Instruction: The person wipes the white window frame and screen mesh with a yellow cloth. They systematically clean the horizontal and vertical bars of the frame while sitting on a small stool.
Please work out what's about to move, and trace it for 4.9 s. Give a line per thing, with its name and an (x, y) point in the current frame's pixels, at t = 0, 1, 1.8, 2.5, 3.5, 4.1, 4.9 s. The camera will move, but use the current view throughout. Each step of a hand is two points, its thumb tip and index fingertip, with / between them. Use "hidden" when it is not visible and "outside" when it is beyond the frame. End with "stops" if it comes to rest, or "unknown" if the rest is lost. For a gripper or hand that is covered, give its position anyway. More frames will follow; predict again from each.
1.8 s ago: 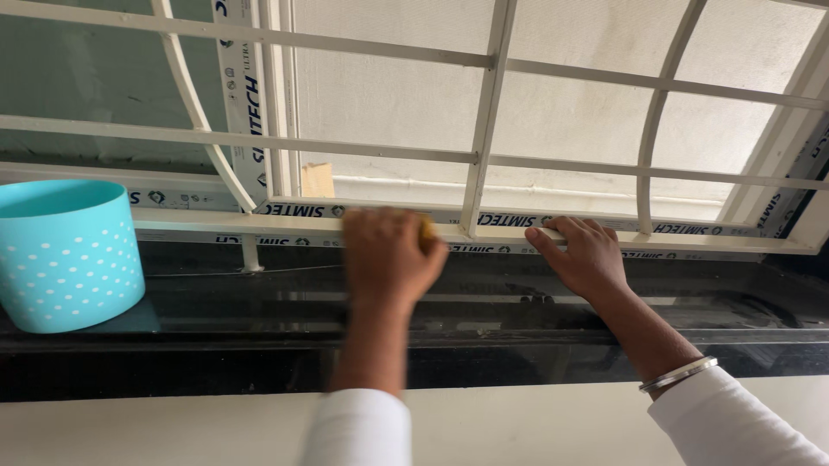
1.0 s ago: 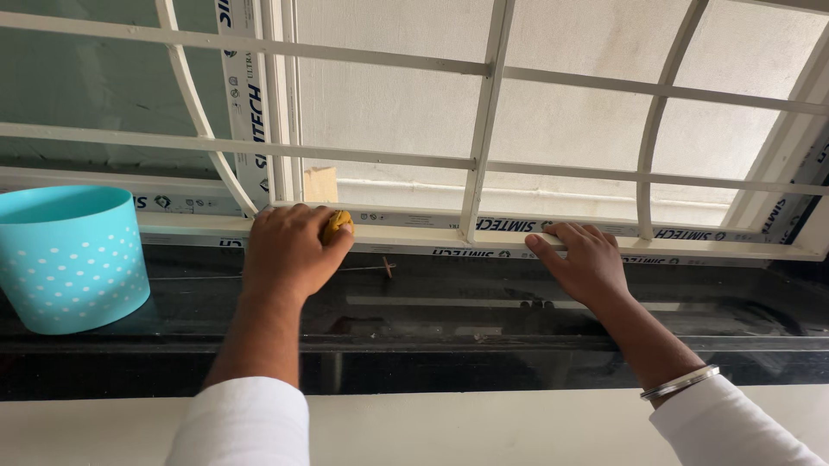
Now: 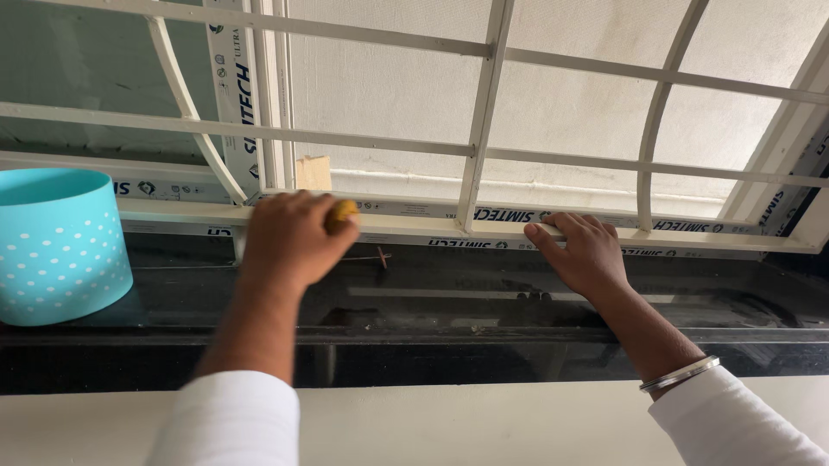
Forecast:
yellow cloth: (341, 212) (403, 221) (422, 232) (431, 232) (407, 223) (421, 220) (388, 228)
left hand: (359, 221)/(337, 207) (416, 239)/(395, 214) (436, 249)/(415, 217) (443, 237)/(414, 225) (422, 230)/(393, 210) (436, 222)/(407, 223) (428, 258)/(386, 210)

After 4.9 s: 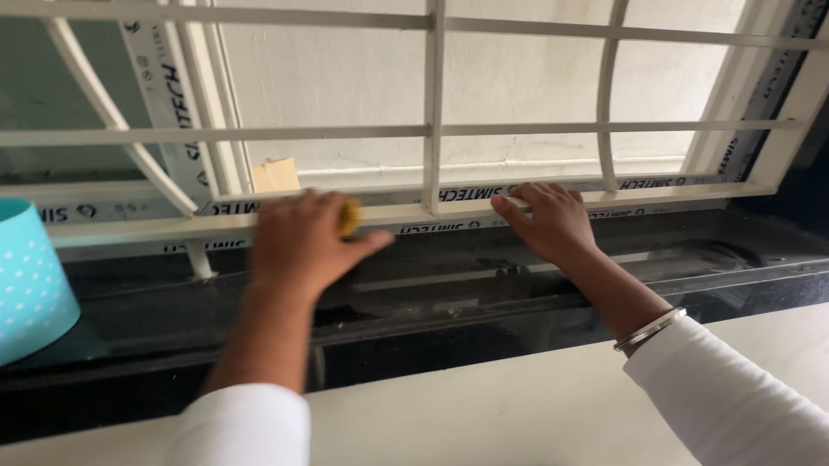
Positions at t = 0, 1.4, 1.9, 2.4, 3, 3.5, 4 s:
yellow cloth: (347, 216) (501, 138) (517, 171) (523, 183) (473, 190) (489, 192) (479, 200)
left hand: (392, 242)/(344, 198) (499, 135)/(474, 125) (501, 198)/(477, 185) (363, 208)/(339, 206) (357, 205)/(331, 208) (356, 207)/(330, 212) (355, 209)/(328, 216)
right hand: (497, 203)/(515, 203) (511, 240)/(500, 173) (534, 192)/(533, 179) (543, 192)/(554, 175) (452, 195)/(464, 194) (491, 196)/(501, 192) (484, 198)/(483, 210)

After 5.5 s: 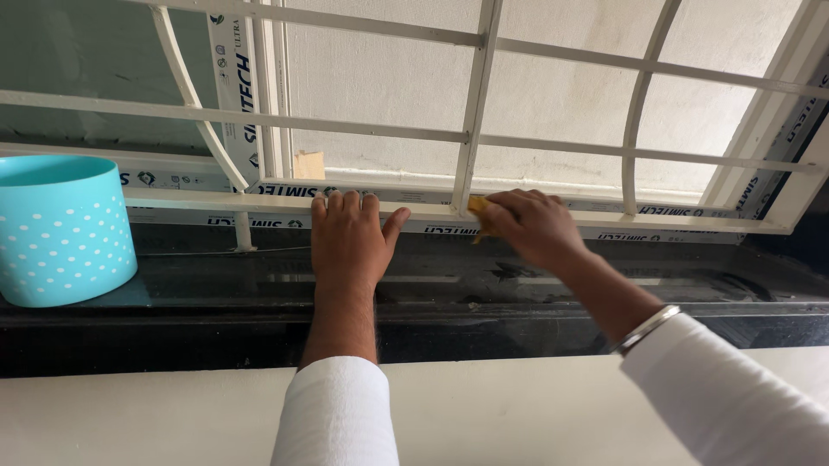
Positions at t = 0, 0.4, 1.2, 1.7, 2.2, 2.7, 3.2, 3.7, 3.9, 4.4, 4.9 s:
yellow cloth: (481, 211) (572, 207) (486, 209) (566, 194) (476, 210) (485, 207) (564, 207) (499, 203) (468, 209) (570, 208) (504, 203)
left hand: (408, 211)/(366, 208) (406, 205)/(365, 206) (408, 201)/(367, 189) (407, 196)/(366, 196) (411, 204)/(369, 199) (409, 205)/(368, 204) stops
right hand: (491, 208)/(492, 203) (580, 197)/(578, 202) (501, 200)/(498, 201) (574, 182)/(574, 200) (483, 198)/(485, 205) (494, 194)/(495, 204) (573, 194)/(573, 209) (505, 199)/(509, 222) (475, 193)/(477, 217) (575, 196)/(575, 211) (507, 207)/(520, 223)

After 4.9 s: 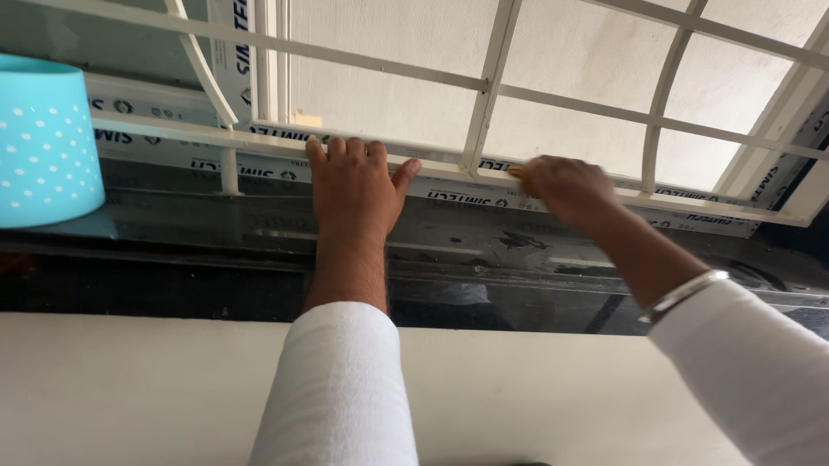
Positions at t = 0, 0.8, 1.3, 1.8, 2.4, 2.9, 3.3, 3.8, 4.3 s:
yellow cloth: (521, 173) (590, 184) (512, 174) (489, 175) (580, 181) (513, 171) (540, 174) (567, 175) (534, 170)
right hand: (523, 177)/(535, 197) (600, 167)/(595, 193) (524, 163)/(524, 191) (497, 163)/(494, 168) (594, 173)/(592, 190) (523, 169)/(525, 184) (542, 182)/(549, 180) (557, 178)/(569, 183) (522, 187)/(535, 160)

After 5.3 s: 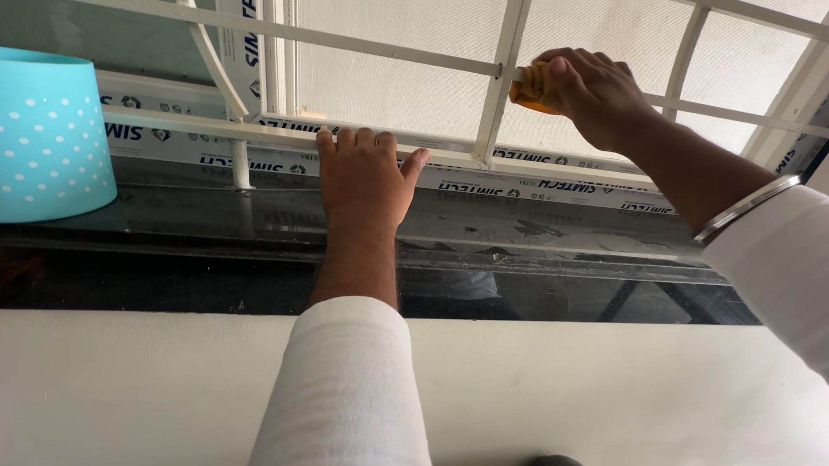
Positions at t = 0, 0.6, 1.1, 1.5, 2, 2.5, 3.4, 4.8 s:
yellow cloth: (535, 88) (578, 94) (528, 88) (606, 103) (595, 95) (523, 85) (596, 101) (603, 96)
right hand: (554, 72)/(543, 68) (577, 91)/(575, 93) (544, 67)/(538, 76) (630, 77)/(619, 98) (586, 86)/(591, 98) (535, 68)/(531, 77) (619, 75)/(612, 88) (580, 132)/(605, 78)

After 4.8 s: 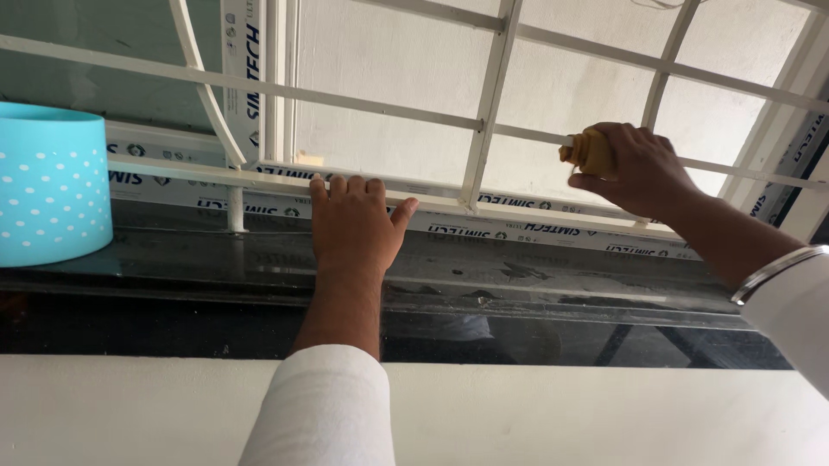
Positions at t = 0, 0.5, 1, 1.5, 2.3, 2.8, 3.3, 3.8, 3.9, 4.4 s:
yellow cloth: (587, 151) (558, 141) (564, 146) (588, 156) (560, 158) (582, 147) (514, 153) (588, 172) (585, 171) (502, 146)
left hand: (416, 200)/(371, 187) (426, 202)/(379, 192) (428, 203)/(382, 190) (426, 208)/(382, 190) (425, 209)/(380, 194) (423, 199)/(378, 184) (425, 217)/(380, 202) (421, 218)/(376, 203) (422, 213)/(377, 197) (420, 211)/(376, 191)
right hand: (567, 183)/(588, 135) (543, 165)/(559, 130) (555, 172)/(570, 128) (574, 175)/(591, 138) (562, 184)/(568, 138) (584, 175)/(590, 134) (528, 181)/(521, 127) (591, 194)/(593, 155) (588, 187)/(591, 151) (509, 171)/(510, 126)

